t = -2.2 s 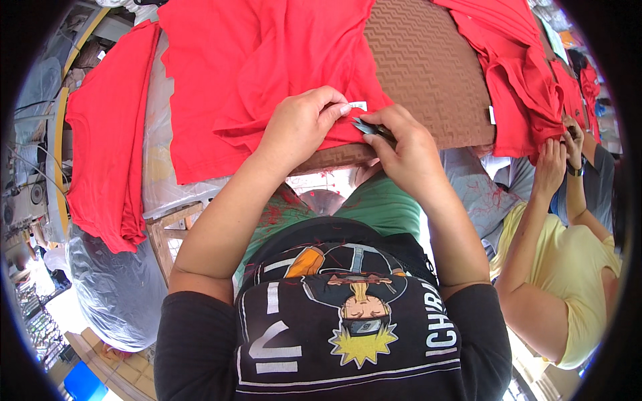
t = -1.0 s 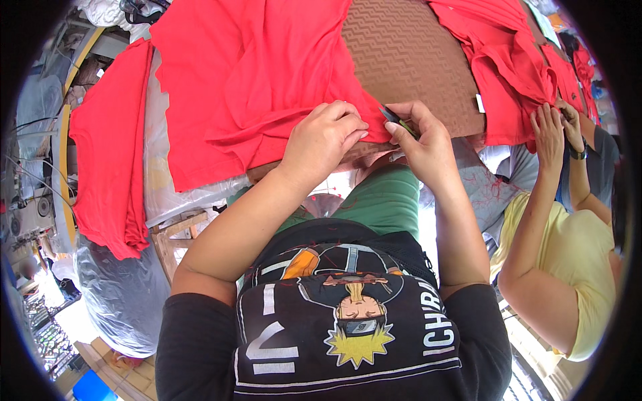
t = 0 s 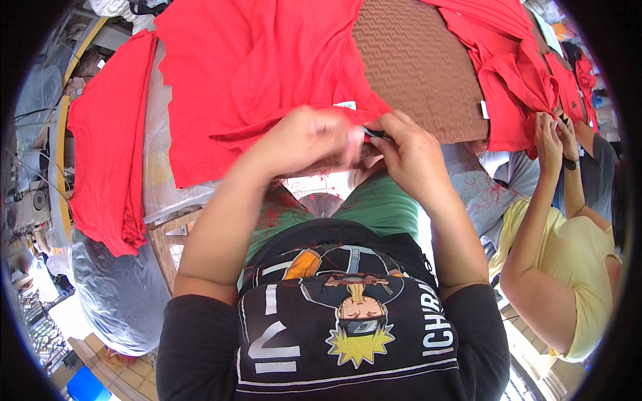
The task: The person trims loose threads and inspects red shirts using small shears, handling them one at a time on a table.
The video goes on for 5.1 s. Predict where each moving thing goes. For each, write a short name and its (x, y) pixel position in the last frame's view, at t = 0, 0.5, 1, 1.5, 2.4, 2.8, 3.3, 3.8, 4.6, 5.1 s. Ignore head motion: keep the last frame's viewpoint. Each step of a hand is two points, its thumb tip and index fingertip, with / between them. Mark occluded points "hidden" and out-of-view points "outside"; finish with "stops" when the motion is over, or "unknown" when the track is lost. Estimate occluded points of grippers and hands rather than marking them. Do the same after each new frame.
red T-shirt: (261, 75) (264, 74) (265, 67) (256, 66) (260, 48) (284, 67) (283, 53) stops
small black thread shears: (378, 134) (384, 125) (386, 129) (380, 124) (420, 71) (466, 91) (340, 81) (346, 89) (342, 105) (336, 112)
left hand: (358, 143)/(349, 157) (355, 125)/(360, 116) (349, 119)/(350, 113) (350, 128)/(348, 126) (229, 132)/(233, 102) (255, 178)/(262, 175) (304, 101)/(300, 89) (305, 114)/(295, 96) (311, 117)/(305, 111) (306, 114)/(303, 111)
right hand: (381, 139)/(380, 127) (380, 129)/(379, 116) (379, 133)/(377, 119) (378, 129)/(376, 116) (401, 80)/(388, 51) (464, 90)/(464, 73) (325, 86)/(332, 68) (330, 93)/(333, 76) (336, 113)/(336, 97) (336, 120)/(333, 107)

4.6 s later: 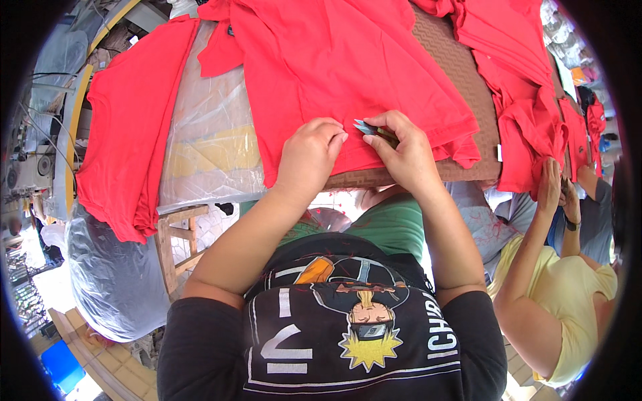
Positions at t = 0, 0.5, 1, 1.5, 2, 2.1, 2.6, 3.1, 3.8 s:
small black thread shears: (375, 131) (369, 137) (404, 103) (432, 126) (449, 105) (402, 116) (345, 141) (376, 127) (355, 144)
left hand: (344, 138)/(339, 131) (339, 134)/(336, 131) (277, 209)/(278, 191) (263, 115)/(268, 113) (286, 124)/(289, 107) (312, 139)/(318, 124) (315, 138)/(311, 132) (351, 144)/(349, 133) (323, 120)/(328, 122)
right hand: (368, 138)/(371, 123) (368, 144)/(367, 132) (394, 111)/(399, 94) (417, 124)/(419, 113) (422, 109)/(443, 91) (378, 124)/(395, 101) (343, 146)/(346, 135) (371, 128)/(373, 120) (356, 150)/(359, 141)

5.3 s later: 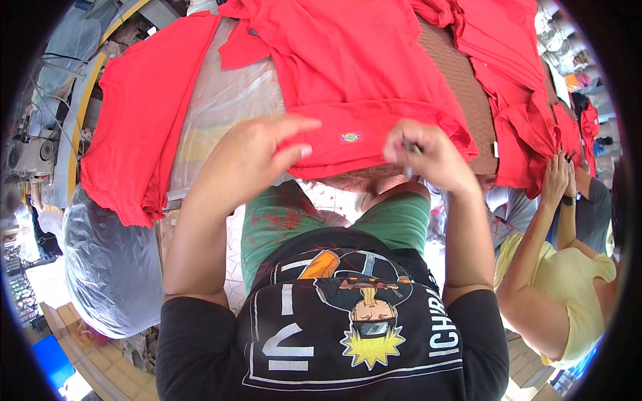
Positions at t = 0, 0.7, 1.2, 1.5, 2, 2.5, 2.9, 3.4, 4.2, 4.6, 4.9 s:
red T-shirt: (351, 75) (351, 75) (285, 5) (269, 20) (332, 24) (314, 87) (313, 94) (314, 95) (315, 96) (309, 100) (307, 99)
small black thread shears: (412, 147) (444, 63) outside (384, 17) (481, 47) (415, 150) (400, 152) (418, 149) (400, 155) stops
left hand: (306, 152)/(314, 122) (195, 67)/(184, 54) (273, 95)/(276, 84) (252, 87)/(255, 73) (163, 103)/(171, 87) (367, 147)/(377, 130) (365, 155)/(368, 139) (358, 153)/(353, 147) (385, 157)/(387, 150) (383, 146)/(379, 147) (383, 146)/(379, 147)
right hand: (389, 165)/(384, 149) (426, 61)/(422, 57) outside (370, 15)/(371, 20) (460, 51)/(459, 56) (400, 155)/(398, 146) (385, 152)/(384, 146) (400, 148)/(394, 147) (399, 161)/(398, 147) (410, 162)/(412, 151) unknown

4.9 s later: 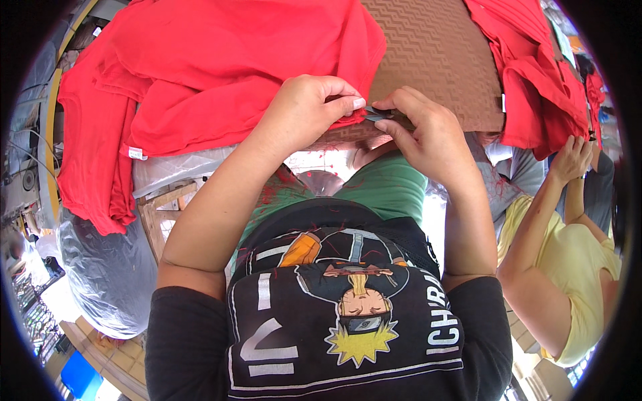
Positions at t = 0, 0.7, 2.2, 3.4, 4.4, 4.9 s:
red T-shirt: (246, 62) (244, 63) (240, 45) (239, 31) (227, 57) (207, 64)
small black thread shears: (386, 114) (375, 119) (382, 77) (441, 79) (403, 103) (373, 128)
left hand: (358, 102)/(354, 104) (365, 106)/(357, 111) (353, 111)/(366, 78) (329, 151)/(349, 152) (285, 144)/(281, 135) (297, 176)/(299, 166)

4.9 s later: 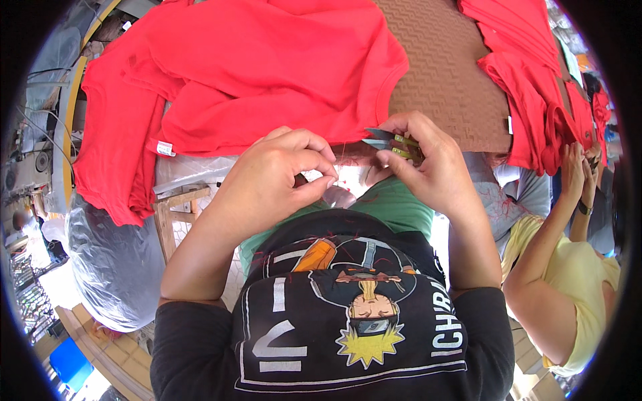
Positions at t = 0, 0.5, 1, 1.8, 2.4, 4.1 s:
red T-shirt: (281, 72) (278, 73) (284, 79) (289, 82) (290, 83) (284, 54)
small black thread shears: (393, 144) (375, 158) (414, 186) (395, 168) (385, 166) (541, 106)
left hand: (324, 183)/(326, 174) (330, 160)/(333, 139) (344, 171)/(350, 137) (346, 187)/(351, 178) (346, 185)/(356, 180) (346, 132)/(382, 129)
right hand: (387, 153)/(389, 128) (363, 157)/(355, 140) (387, 183)/(388, 174) (390, 181)/(394, 159) (384, 173)/(385, 156) (522, 106)/(525, 84)

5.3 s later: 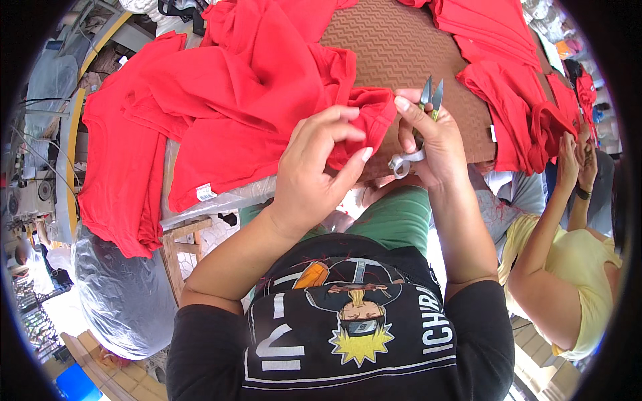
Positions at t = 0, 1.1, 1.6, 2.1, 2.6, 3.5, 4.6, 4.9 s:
red T-shirt: (261, 100) (270, 90) (265, 91) (264, 92) (264, 94) (282, 78) (396, 2) (344, 69)
small black thread shears: (429, 103) (421, 147) (422, 148) (428, 147) (416, 155) (493, 119) outside (485, 95)
left hand: (363, 156)/(361, 128) (377, 140)/(378, 122) (388, 149)/(386, 135) (382, 140)/(377, 135) (383, 138)/(379, 134) (363, 205)/(334, 187) (338, 76)/(395, 20) (461, 392)/(488, 380)
right hand: (399, 99)/(394, 94) (386, 141)/(391, 130) (388, 145)/(398, 140) (422, 159)/(427, 137) (414, 164)/(421, 147) (481, 135)/(488, 114) outside (469, 93)/(471, 91)

